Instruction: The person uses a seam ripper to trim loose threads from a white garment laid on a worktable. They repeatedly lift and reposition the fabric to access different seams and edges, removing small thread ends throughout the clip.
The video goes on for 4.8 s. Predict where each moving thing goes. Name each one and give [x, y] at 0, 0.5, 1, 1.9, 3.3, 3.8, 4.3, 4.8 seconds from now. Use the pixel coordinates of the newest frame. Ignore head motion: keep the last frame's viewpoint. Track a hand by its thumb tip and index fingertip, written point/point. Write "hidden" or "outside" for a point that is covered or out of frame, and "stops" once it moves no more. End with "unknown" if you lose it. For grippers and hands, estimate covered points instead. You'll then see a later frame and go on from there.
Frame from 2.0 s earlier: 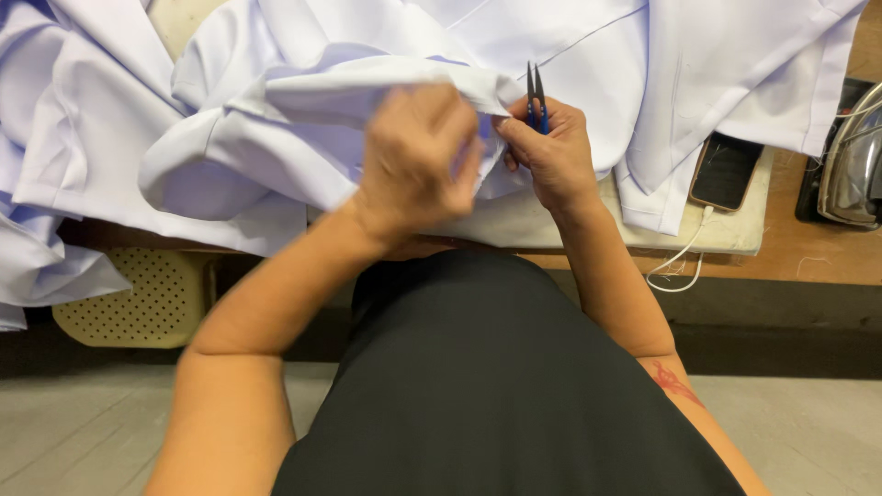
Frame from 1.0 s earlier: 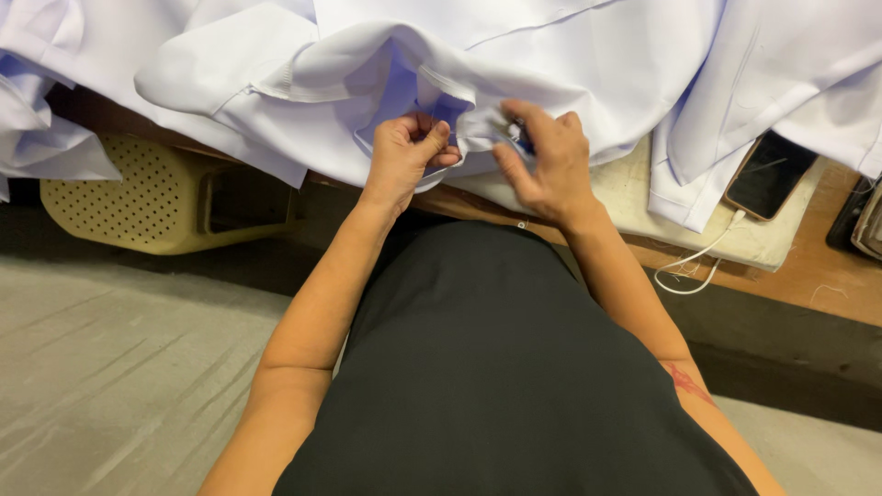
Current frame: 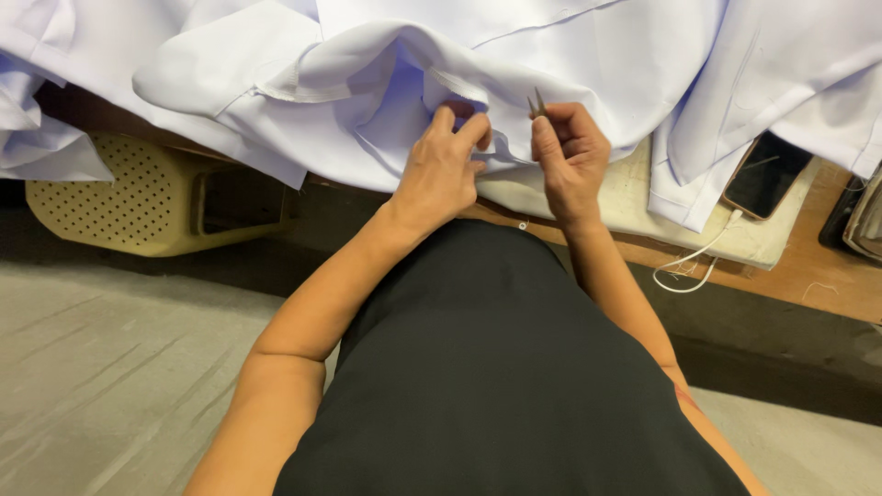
white garment: [441, 72] [447, 69] [447, 69] [451, 68] [455, 66] [462, 63] [459, 61] [456, 68]
blue thread snips: [540, 113] [510, 149] [532, 150] [496, 139] [561, 111] [538, 135] [554, 137] [539, 116]
left hand: [474, 159]/[478, 134] [485, 146]/[492, 102] [492, 144]/[493, 103] [492, 148]/[503, 97] [482, 139]/[515, 111] [497, 141]/[515, 96] [504, 136]/[514, 82] [504, 144]/[498, 125]
right hand: [538, 120]/[535, 119] [495, 153]/[511, 142] [498, 144]/[522, 125] [504, 123]/[505, 124] [537, 95]/[543, 103] [521, 128]/[538, 142] [532, 120]/[539, 127] [515, 112]/[525, 125]

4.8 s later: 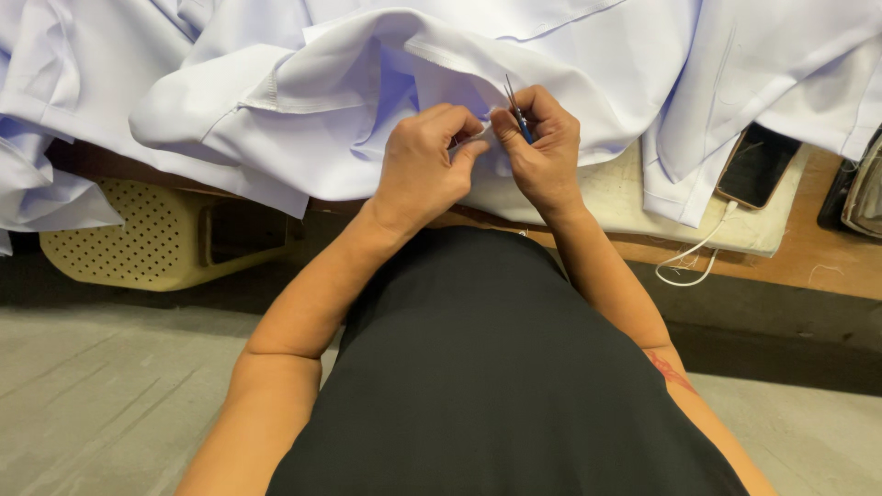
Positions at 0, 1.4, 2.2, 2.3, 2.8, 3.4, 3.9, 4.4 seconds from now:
blue thread snips: [520, 114] [491, 148] [548, 165] [562, 171] [544, 202] stops
left hand: [486, 147]/[478, 128] [471, 126]/[461, 136] [433, 132]/[433, 146] [399, 117]/[402, 138] [376, 115]/[380, 141] [329, 105]/[333, 121] [89, 112]/[88, 110] [402, 171]/[413, 159]
right hand: [495, 113]/[507, 126] [485, 158]/[509, 164] [540, 161]/[562, 153] [553, 170]/[577, 158] [708, 158]/[776, 168] [727, 148]/[829, 152] [740, 143]/[841, 133] [737, 131]/[831, 108]

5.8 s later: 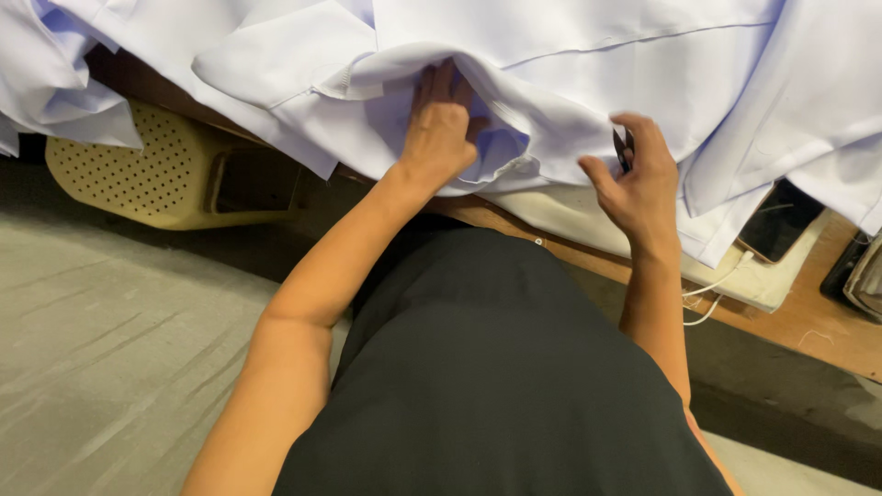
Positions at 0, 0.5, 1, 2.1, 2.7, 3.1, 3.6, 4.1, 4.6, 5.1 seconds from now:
white garment: [496, 69] [520, 75] [532, 73] [519, 72] [528, 70] [527, 71] [525, 68] [545, 53] [552, 61] [553, 68]
blue thread snips: [624, 149] [623, 129] [649, 174] hidden hidden [610, 178] [611, 148] [618, 161] [622, 149] [672, 167]
left hand: [471, 118]/[467, 73] [524, 103]/[545, 116] [498, 78]/[527, 84] [492, 87]/[512, 97] [550, 168]/[560, 159] [561, 146]/[554, 146] [565, 148]/[576, 118] [575, 133]/[584, 104] [583, 139]/[601, 110] [516, 118]/[552, 82]
right hand: [590, 163]/[610, 141] [601, 127]/[600, 127] [611, 136]/[626, 130] [564, 153]/[559, 161] [575, 156]/[564, 158] [578, 146]/[567, 150] [595, 138]/[592, 126] [601, 165]/[619, 112] [607, 153]/[628, 138] [654, 153]/[686, 141]

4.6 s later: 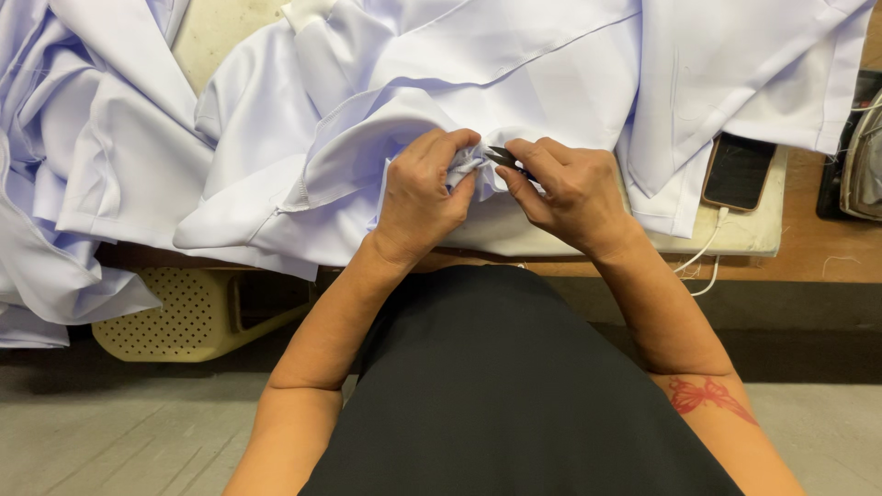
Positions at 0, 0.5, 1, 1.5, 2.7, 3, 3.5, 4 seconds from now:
white garment: [427, 110] [437, 112] [445, 94] [442, 106] [469, 128] [477, 113] [492, 124] [487, 126]
blue thread snips: [510, 161] [566, 155] hidden hidden [498, 126] [460, 134] [438, 138] [493, 87]
left hand: [475, 166]/[474, 138] [419, 168]/[429, 130] [164, 118]/[191, 100] [165, 186]/[159, 143] [440, 157]/[407, 144] [407, 136]/[402, 137] [413, 144]/[409, 147] [447, 155]/[445, 154]
right hand: [500, 168]/[509, 150] [544, 149]/[566, 128] [754, 122]/[766, 96] outside [496, 119]/[483, 129] [452, 141]/[456, 122] [432, 143]/[445, 138] [490, 94]/[493, 94]

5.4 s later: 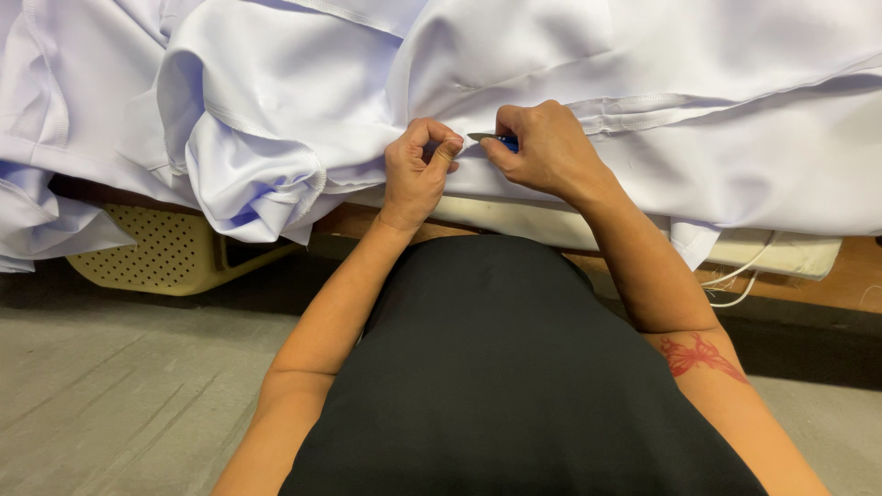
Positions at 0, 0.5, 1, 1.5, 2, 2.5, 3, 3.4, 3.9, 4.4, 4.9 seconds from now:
blue thread snips: [496, 138] [499, 141] [499, 139] [486, 143] [569, 61] [559, 84] [518, 145] [502, 147] [531, 127] [513, 144] [506, 139]
left hand: [464, 136]/[458, 144] [456, 128]/[454, 137] [458, 131]/[456, 139] [452, 128]/[451, 135] [426, 185]/[440, 186] [474, 148]/[455, 135] [464, 129]/[462, 131] [468, 130]/[463, 132] [476, 143]/[474, 135] [467, 129]/[461, 129] [468, 125]/[462, 127]
right hand: [487, 145]/[509, 143] [486, 147]/[509, 146] [486, 145]/[510, 149] [475, 148]/[497, 149] [568, 69]/[567, 78] [546, 81]/[552, 81] [501, 149]/[522, 137] [489, 149]/[511, 146] [514, 128]/[536, 127] [494, 150]/[519, 143] [490, 144]/[513, 141]

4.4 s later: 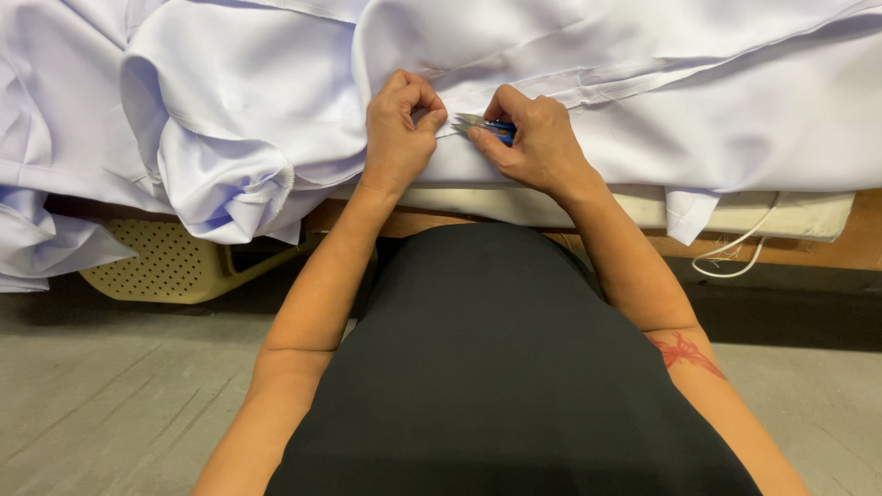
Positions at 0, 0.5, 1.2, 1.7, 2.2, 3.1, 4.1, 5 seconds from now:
blue thread snips: [489, 125] [481, 122] [483, 117] [485, 121] [479, 133] [490, 130] [622, 137] [667, 71]
left hand: [443, 115]/[436, 115] [443, 110]/[436, 112] [433, 112]/[425, 115] [434, 130]/[432, 127] [433, 126]/[429, 128] [423, 134]/[417, 135] [406, 127]/[411, 121] [582, 71]/[577, 77]
right hand: [470, 133]/[495, 124] [465, 128]/[489, 122] [464, 116]/[486, 116] [465, 128]/[490, 121] [464, 139]/[487, 136] [468, 129]/[484, 131] [614, 130]/[623, 135] [677, 44]/[661, 55]

